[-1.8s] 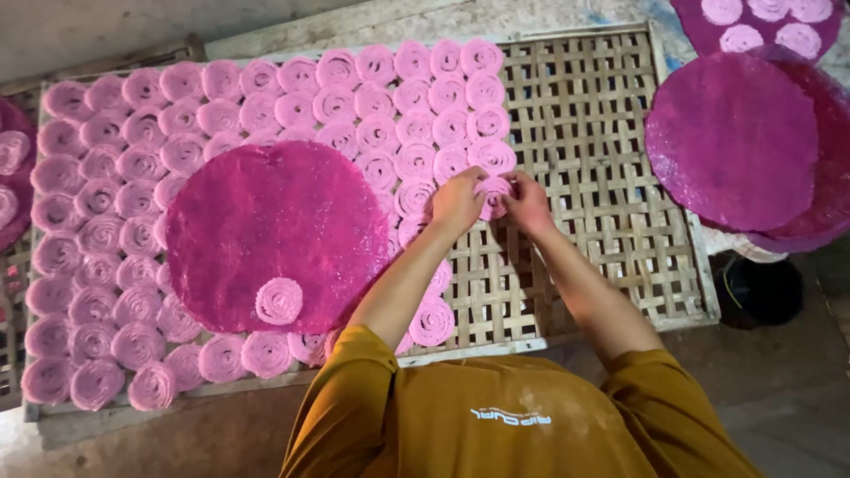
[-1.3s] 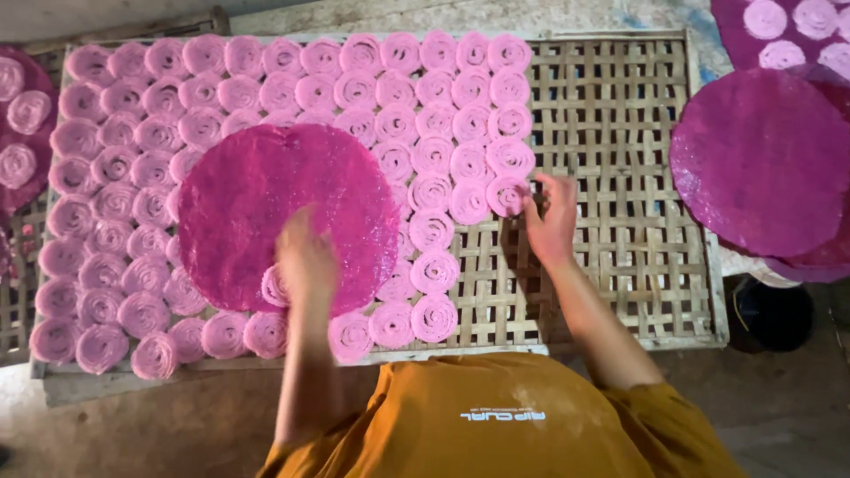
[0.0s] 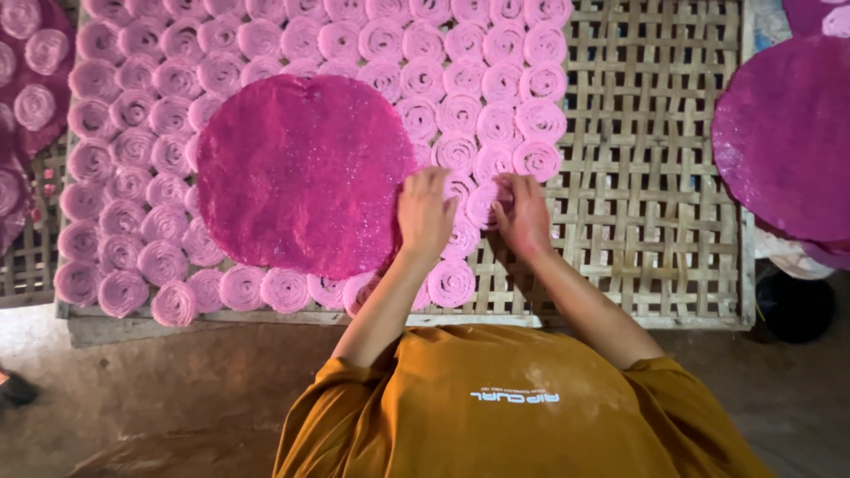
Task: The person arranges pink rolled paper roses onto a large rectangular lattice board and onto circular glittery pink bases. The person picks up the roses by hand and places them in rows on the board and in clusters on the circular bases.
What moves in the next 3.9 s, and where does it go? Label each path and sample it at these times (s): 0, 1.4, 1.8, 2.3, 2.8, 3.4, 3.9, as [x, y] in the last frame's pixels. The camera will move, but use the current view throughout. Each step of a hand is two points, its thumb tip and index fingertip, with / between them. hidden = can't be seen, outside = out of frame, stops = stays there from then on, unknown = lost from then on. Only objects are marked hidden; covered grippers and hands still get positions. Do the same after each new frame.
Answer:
round glittery magenta base: [305, 175] outside outside [754, 299] stops
left hand: [454, 201]/[443, 174] [453, 232]/[451, 207] [442, 243]/[441, 218] [355, 286]/[344, 264] [108, 418]/[87, 411] outside outside
right hand: [497, 204]/[501, 179] outside outside [574, 205]/[594, 189] [168, 266]/[158, 255] [24, 164]/[22, 160] outside/[1, 117]

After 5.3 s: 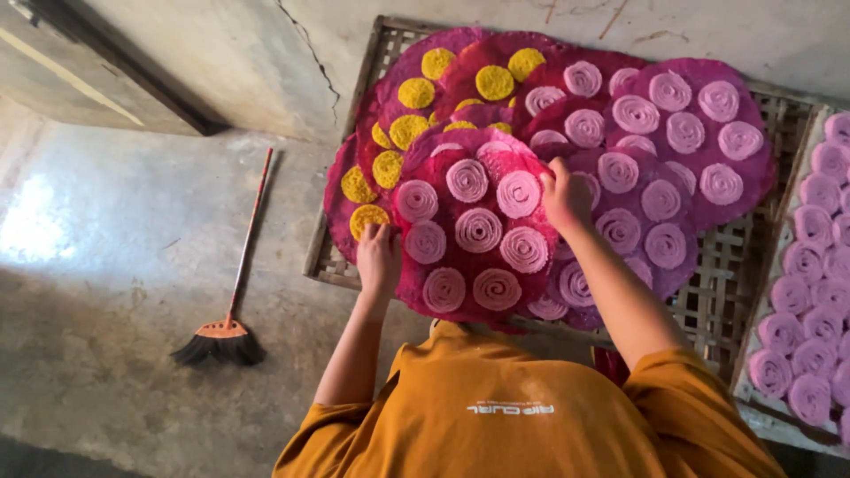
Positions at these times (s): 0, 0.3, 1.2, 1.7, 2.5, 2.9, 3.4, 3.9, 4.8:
round glittery crimson base: [473, 232] [499, 237] outside outside stops
round glittery purple-pink base: [467, 141] [560, 140] outside outside stops
pink rolled rose: [466, 181] [501, 178] outside outside outside outside outside outside outside
pink rolled rose: [417, 200] [444, 185] outside outside outside outside outside outside outside
pink rolled rose: [425, 242] [446, 236] outside outside outside outside outside outside outside
pink rolled rose: [518, 194] [558, 209] outside outside stops
pink rolled rose: [478, 230] [500, 238] outside outside stops
pink rolled rose: [444, 289] [462, 301] outside outside stops
pink rolled rose: [495, 288] [508, 308] outside outside stops
pink rolled rose: [523, 250] [542, 274] outside outside stops
left hand: [397, 238]/[391, 233] [416, 225]/[413, 222] outside outside outside outside outside outside outside
right hand: [541, 173]/[550, 172] [591, 194]/[597, 194] outside outside outside outside outside outside outside

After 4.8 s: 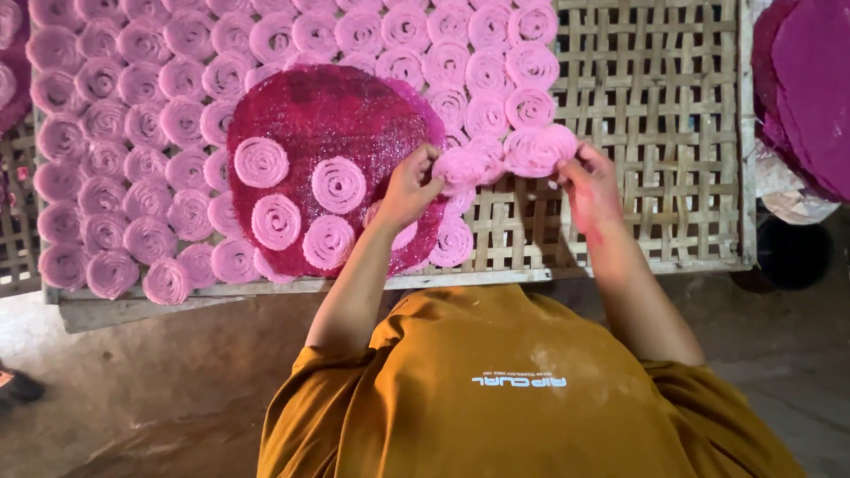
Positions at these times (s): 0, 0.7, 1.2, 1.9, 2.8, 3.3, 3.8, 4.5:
pink rolled rose: [549, 147] [549, 145] [485, 205] stops
pink rolled rose: [461, 167] [418, 180] [402, 177] [494, 258] [486, 254] stops
pink rolled rose: [392, 224] [392, 224] [392, 224] [392, 224] [458, 249] [518, 200] stops
pink rolled rose: [339, 185] [339, 185] [339, 185] [339, 185] [339, 185] [334, 181] [337, 185] [535, 227]
left hand: [442, 179]/[441, 167] [406, 176]/[403, 168] [396, 173]/[389, 164] [480, 249]/[482, 226] [459, 249]/[452, 231] [324, 183]/[309, 155] [326, 183]/[318, 178] [521, 219]/[521, 191]
right hand: [558, 163]/[557, 147] [544, 149]/[547, 130] [492, 203]/[492, 186] [504, 248]/[496, 234] [477, 229]/[455, 234] [519, 200]/[523, 182] [524, 205]/[531, 194] [557, 215]/[538, 209]

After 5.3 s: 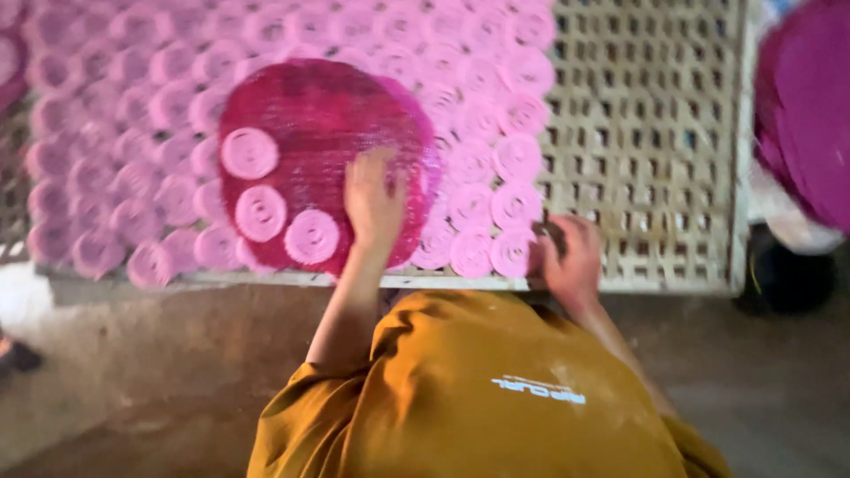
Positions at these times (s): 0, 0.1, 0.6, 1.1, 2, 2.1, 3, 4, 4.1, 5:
round glittery crimson base: [323, 166] [323, 166] [323, 166] [323, 166] [390, 121] [465, 140] [534, 183] stops
pink rolled rose: [248, 153] [248, 153] [221, 170] [482, 155] outside stops
pink rolled rose: [260, 212] [260, 212] [260, 212] [260, 212] [358, 148] [419, 131] [497, 71] outside outside outside
pink rolled rose: [311, 236] [311, 236] [311, 236] [311, 236] [392, 196] [440, 187] [503, 194] [512, 105] [530, 87] outside
left hand: [401, 174]/[391, 155] [333, 156]/[312, 145] [224, 169]/[222, 175] [458, 151]/[452, 128] [438, 169]/[437, 160] [486, 169]/[509, 168] [482, 195]/[482, 181] [511, 114]/[512, 106] [526, 91]/[525, 80] [610, 39]/[619, 21]
right hand: [546, 238]/[554, 219] [562, 240]/[569, 222] [548, 216]/[546, 200] [491, 151]/[484, 139] outside outside [503, 72]/[496, 78] outside outside outside

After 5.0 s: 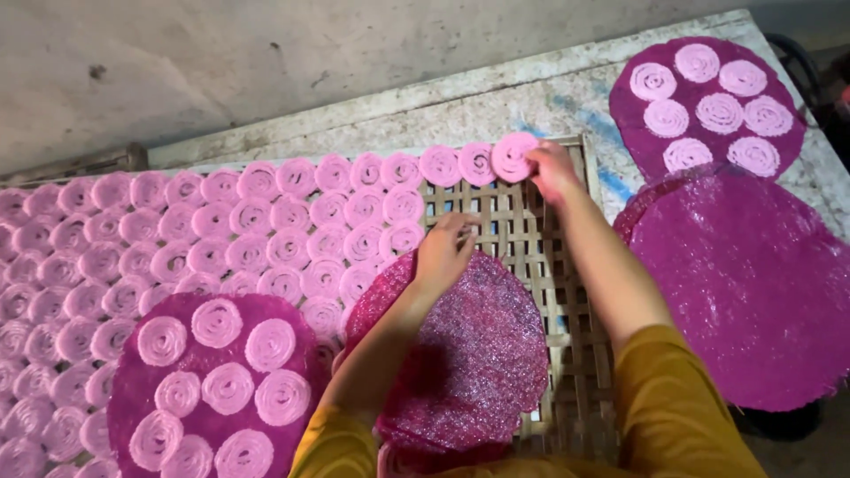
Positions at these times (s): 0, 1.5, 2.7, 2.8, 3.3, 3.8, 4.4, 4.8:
round glittery crimson base: [448, 349] [723, 317] [709, 339] stops
round glittery purple-pink base: [215, 394] [215, 394] [197, 402] [203, 395] [298, 417] [342, 399] stops
pink rolled rose: [515, 157] [518, 157] [518, 164] [501, 183] stops
pink rolled rose: [216, 323] [216, 323] [216, 323] [216, 323] [309, 376] [370, 345] [546, 174] [551, 153]
pink rolled rose: [162, 340] [162, 340] [162, 340] [162, 340] [254, 364] [330, 314] [391, 286] [416, 265]
pink rolled rose: [270, 344] [270, 344] [270, 344] [270, 344] [365, 392] [411, 381] stops
pink rolled rose: [155, 439] [155, 439] [155, 439] [155, 439] [230, 441] [268, 422] stops
pink rolled rose: [178, 393] [178, 393] [178, 393] [178, 393] [249, 414] [296, 397] stops
left hand: [472, 235]/[477, 220] [338, 351]/[336, 334] [329, 365]/[306, 346] [323, 352]/[305, 339] [397, 422]/[397, 406] [327, 330]/[304, 316] [383, 285]/[376, 267] [413, 271]/[407, 255]
right hand: [524, 152]/[522, 148] [677, 227]/[683, 219] [542, 164]/[540, 156] [526, 192]/[526, 186] [504, 307]/[503, 301] [390, 350]/[386, 338] [549, 166]/[557, 154] [556, 153]/[567, 143]

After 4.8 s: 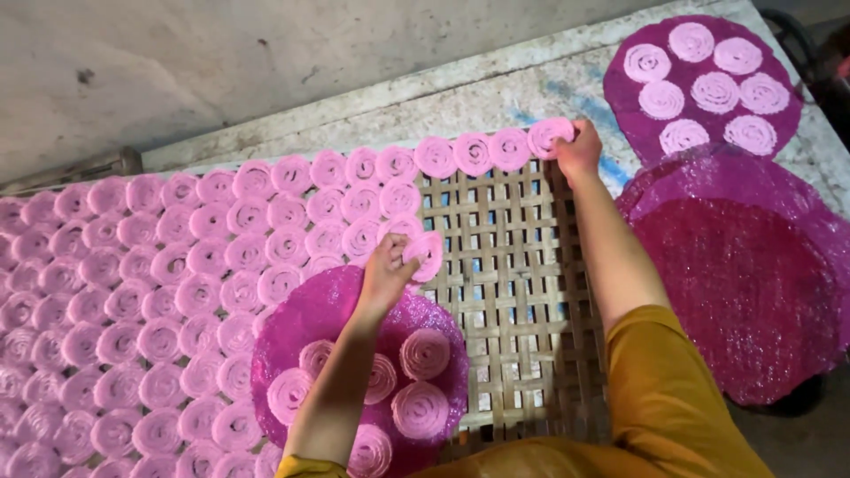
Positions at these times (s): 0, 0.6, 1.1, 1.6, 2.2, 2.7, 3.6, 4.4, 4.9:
pink rolled rose: [551, 138] [530, 183] stops
pink rolled rose: [421, 256] [439, 252] [417, 212] [419, 228] stops
pink rolled rose: [425, 353] [425, 353] [425, 353] [418, 377] [470, 285] [454, 210] [465, 243] stops
pink rolled rose: [290, 396] [290, 396] [290, 396] [290, 396] [290, 396] [282, 416] [515, 211] [507, 236] [507, 236]
pink rolled rose: [317, 358] [317, 358] [317, 358] [317, 358] [317, 358] [317, 358] [317, 358] [373, 365] [536, 242]
left hand: [418, 263]/[411, 247] [423, 237]/[412, 217] [415, 210]/[410, 198] [412, 377]/[407, 346] [357, 365]/[351, 345] [303, 377]/[290, 378] [412, 355]/[403, 325] [377, 348]/[371, 338] [364, 392]/[351, 366]
right hand: [556, 139]/[567, 129] [457, 235]/[445, 231] [432, 208]/[437, 190] [454, 327]/[446, 313] [495, 270]/[488, 255] [469, 197]/[472, 178] [520, 203]/[518, 197] [446, 343]/[436, 341] [549, 225]/[544, 212]

